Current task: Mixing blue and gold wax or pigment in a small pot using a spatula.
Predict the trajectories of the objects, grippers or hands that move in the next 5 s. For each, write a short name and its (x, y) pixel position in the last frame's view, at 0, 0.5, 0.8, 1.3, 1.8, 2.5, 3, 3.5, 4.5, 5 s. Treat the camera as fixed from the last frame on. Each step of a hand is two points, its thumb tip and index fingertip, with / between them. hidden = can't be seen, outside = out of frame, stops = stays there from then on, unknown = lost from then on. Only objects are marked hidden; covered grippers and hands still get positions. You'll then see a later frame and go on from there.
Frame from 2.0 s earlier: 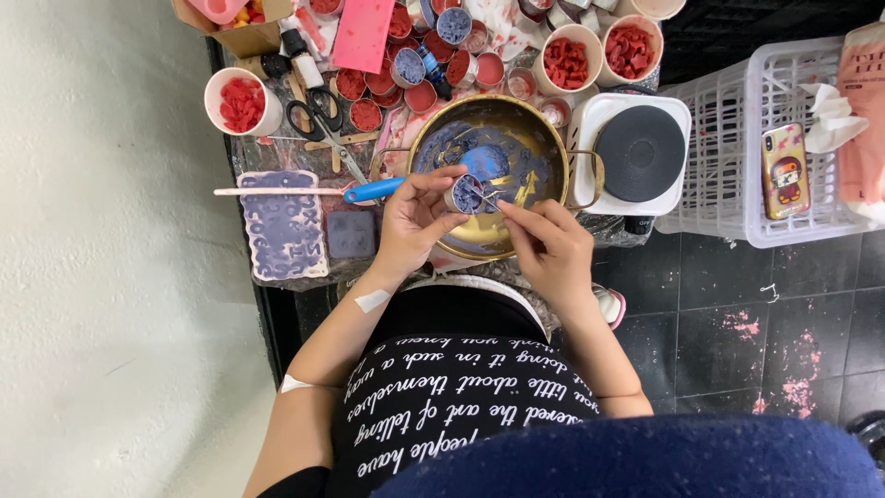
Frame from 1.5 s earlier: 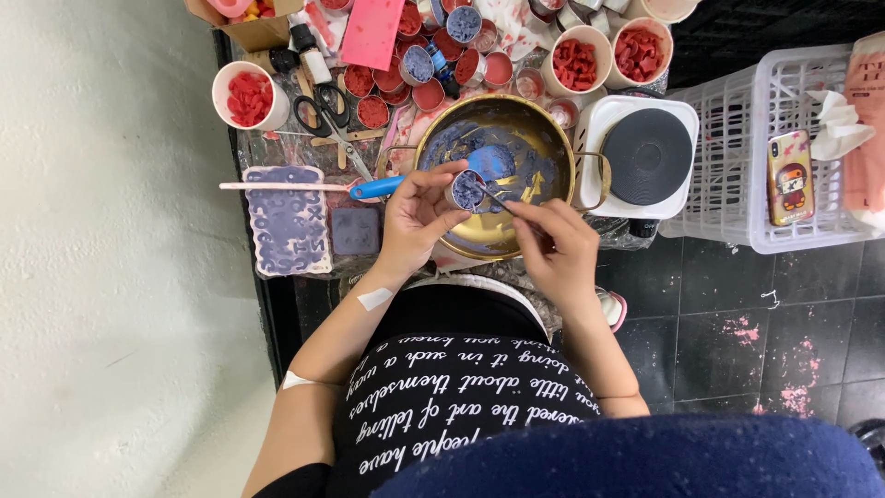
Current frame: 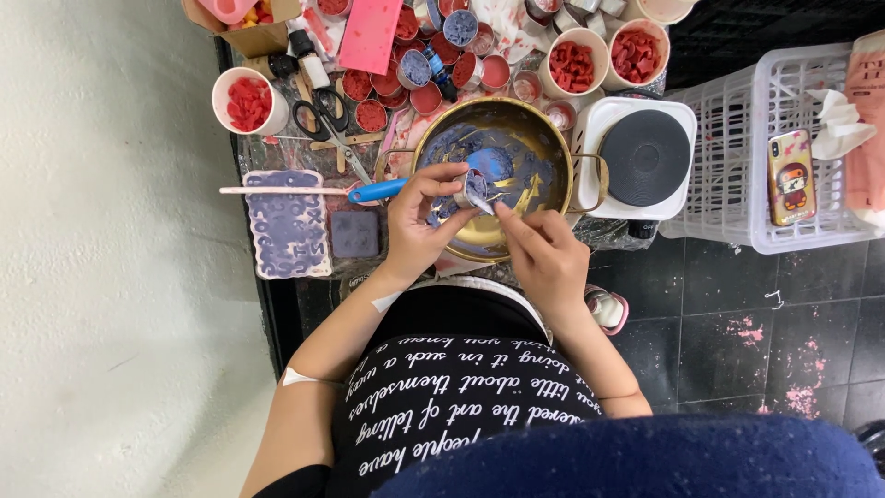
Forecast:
small metal tin of blue wax: (470, 188) (472, 190) (473, 193) (473, 199) (429, 187) (419, 188) (419, 189) (425, 187) (467, 201) (475, 204)
thin metal scraper tool: (485, 206) (494, 205) (500, 201) (508, 203) (495, 198) (472, 237) (463, 227) (464, 243) (508, 202) (499, 213)
left hand: (475, 213)/(456, 189) (475, 214)/(458, 190) (477, 216)/(459, 191) (463, 217)/(465, 173) (412, 191)/(424, 160) (405, 199)/(410, 164) (407, 199)/(410, 165) (416, 199)/(416, 165) (452, 214)/(462, 178) (459, 217)/(465, 184)
right hand: (506, 227)/(503, 203) (517, 222)/(509, 201) (521, 218)/(518, 197) (528, 214)/(525, 195) (515, 214)/(507, 198) (491, 238)/(478, 229) (489, 234)/(478, 227) (486, 251)/(476, 241) (528, 221)/(518, 197) (529, 231)/(509, 207)

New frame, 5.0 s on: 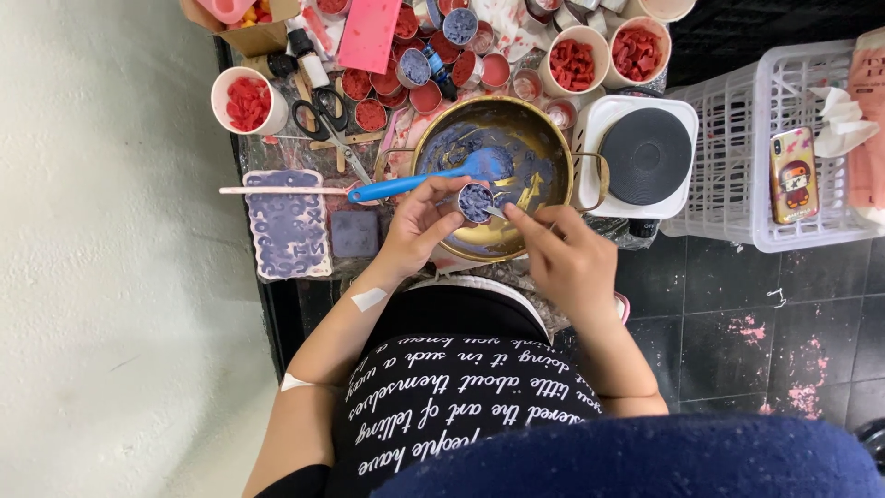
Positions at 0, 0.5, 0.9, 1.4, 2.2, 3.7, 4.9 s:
small metal tin of blue wax: (476, 203) (475, 208) (479, 211) (473, 208) (467, 210) (473, 197) (418, 157)
thin metal scraper tool: (499, 213) (504, 213) (502, 225) (515, 219) (517, 214) (500, 208) (522, 203)
left hand: (460, 217)/(465, 183) (458, 218)/(471, 184) (460, 221)/(476, 184) (454, 215)/(475, 181) (447, 205)/(478, 175) (460, 202)/(472, 166) (412, 128)/(433, 134)
right hand: (530, 231)/(510, 206) (524, 225)/(514, 210) (520, 233)/(512, 223) (540, 230)/(532, 221) (538, 226)/(532, 214) (519, 226)/(511, 219) (525, 219)/(517, 219)

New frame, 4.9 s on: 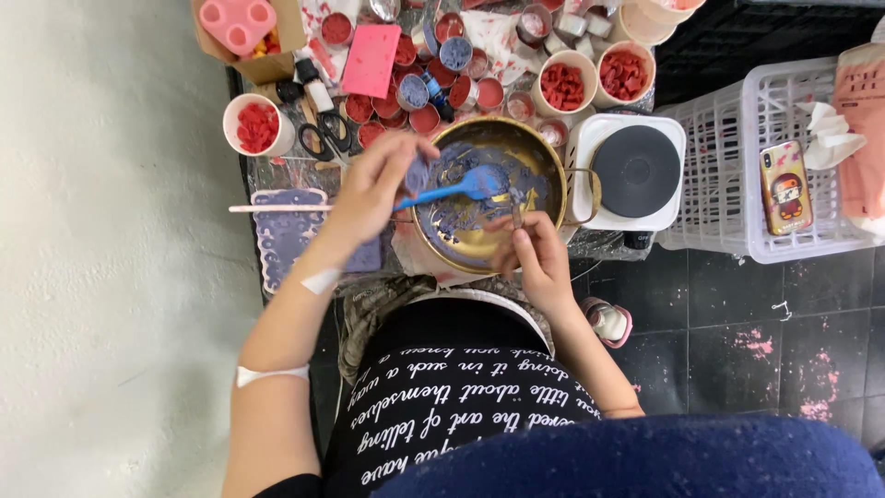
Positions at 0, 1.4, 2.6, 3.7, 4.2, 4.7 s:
small metal tin of blue wax: (415, 173) hidden (324, 117) stops
small metal tin of red wax: hidden hidden (471, 213) (434, 213) (397, 191) (390, 209)
thin metal scraper tool: (516, 216) (512, 212) (493, 213) (517, 212) (473, 224) (476, 215)
left hand: (408, 146)/(429, 152) (439, 21)/(450, 9) (455, 206)/(480, 195) (416, 208)/(436, 189) (384, 190)/(399, 169) (377, 216)/(381, 191)
right hand: (519, 231)/(512, 231) (516, 236)/(519, 222) (524, 228)/(508, 211) (531, 218)/(536, 216) (480, 234)/(486, 232) (495, 226)/(488, 214)

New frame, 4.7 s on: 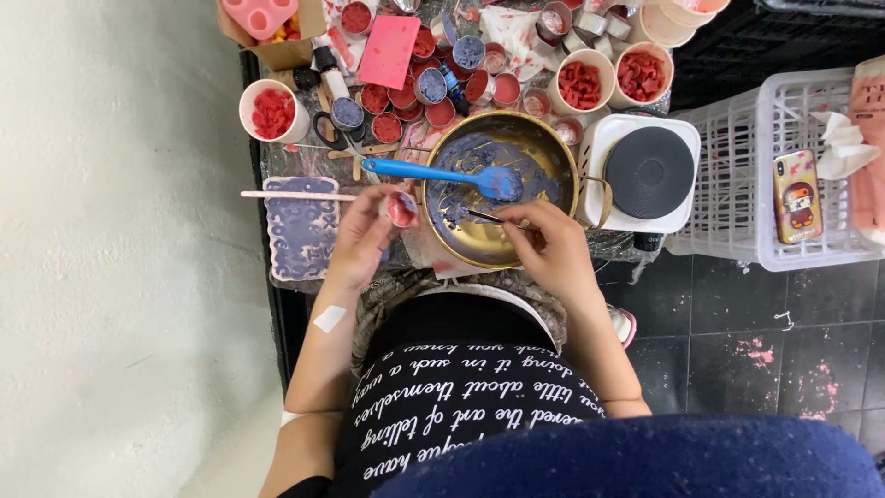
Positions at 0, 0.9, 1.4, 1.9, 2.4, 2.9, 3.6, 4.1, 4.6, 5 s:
small metal tin of red wax: (401, 209) (364, 230) (354, 243) stops
thin metal scraper tool: (487, 217) (481, 208) (453, 210) (402, 214) (303, 187) (322, 197) stops
blue silicone spatula: (441, 174) (441, 174) (441, 174) (441, 174) (464, 137) (596, 188) (631, 204) (742, 226) (789, 285) (732, 260)
gold pot with two handles: (501, 188) (501, 188) (501, 188) (501, 188) (501, 188) (492, 189) (490, 149) (613, 165) (654, 197) (659, 200)
left hand: (387, 215)/(392, 191) (376, 246)/(349, 215) (392, 230)/(379, 205) (360, 197)/(373, 196) (319, 184)/(306, 172) (396, 161)/(394, 160) (368, 124)/(370, 125) (513, 129)/(510, 123) (569, 203)/(561, 172) (570, 219)/(557, 185)
right hand: (506, 228)/(499, 216) (510, 217)/(505, 204) (483, 219)/(479, 202) (434, 210)/(434, 182) (476, 172)/(474, 149) (565, 189)/(583, 177) (590, 195)/(614, 187) (738, 208)/(742, 209) (816, 282)/(795, 279) (764, 260)/(740, 256)

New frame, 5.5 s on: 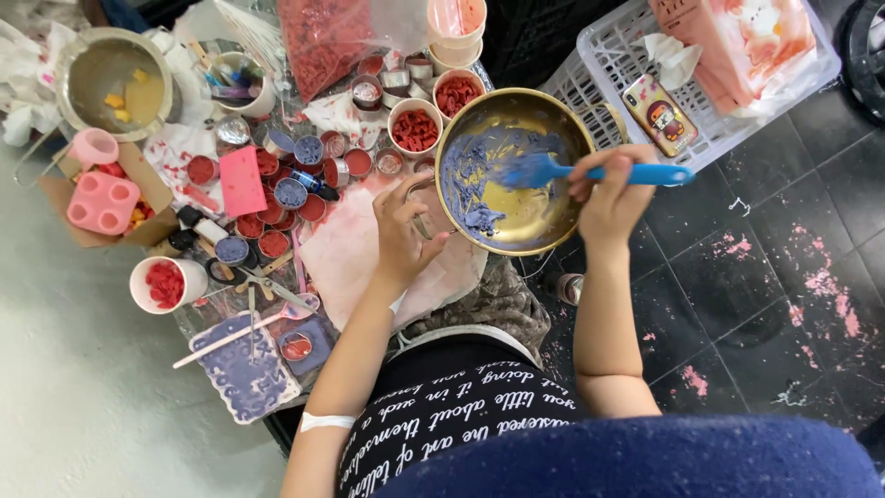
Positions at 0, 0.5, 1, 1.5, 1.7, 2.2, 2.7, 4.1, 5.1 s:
blue silicone spatula: (592, 173) (596, 199) (580, 176) (619, 182) (613, 172) (620, 158) (607, 169) (593, 142) (603, 135)
left hand: (452, 230)/(422, 204) (459, 238)/(425, 208) (461, 239)/(420, 210) (474, 244)/(449, 250) (478, 249)/(455, 264) (484, 249)/(461, 265) stops
right hand: (628, 157)/(615, 158) (608, 169)/(596, 183) (584, 164)/(567, 172) (637, 174)/(644, 165) (633, 158)/(640, 155) (634, 144)/(635, 142) (616, 163)/(621, 160) (600, 135)/(601, 133) (597, 128)/(601, 124)

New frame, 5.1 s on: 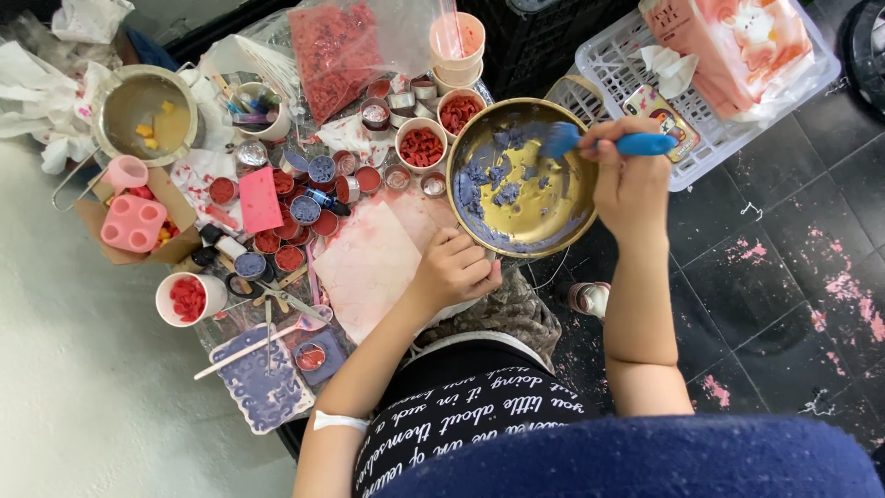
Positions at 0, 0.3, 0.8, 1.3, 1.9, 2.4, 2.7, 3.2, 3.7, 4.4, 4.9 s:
blue silicone spatula: (608, 142) (583, 149) (584, 144) (607, 146) (575, 127) (549, 137) (567, 124) (571, 103) (557, 133) (514, 148) (524, 133)
left hand: (496, 258)/(476, 272) (498, 257)/(475, 273) (496, 256)/(475, 273) (496, 255)/(474, 273) (495, 257)/(474, 273) (495, 257)/(474, 273) (493, 257)/(472, 274) (487, 258)/(466, 273) (474, 256)/(460, 266) stops
right hand: (603, 135)/(607, 132) (576, 145)/(585, 145) (589, 134)/(593, 133) (605, 137)/(606, 137) (578, 120)/(581, 118) (556, 122)/(552, 125) (586, 102)/(580, 102) (584, 95)/(581, 86) (554, 130)/(546, 123) (511, 138)/(511, 157) (535, 118)/(522, 142)

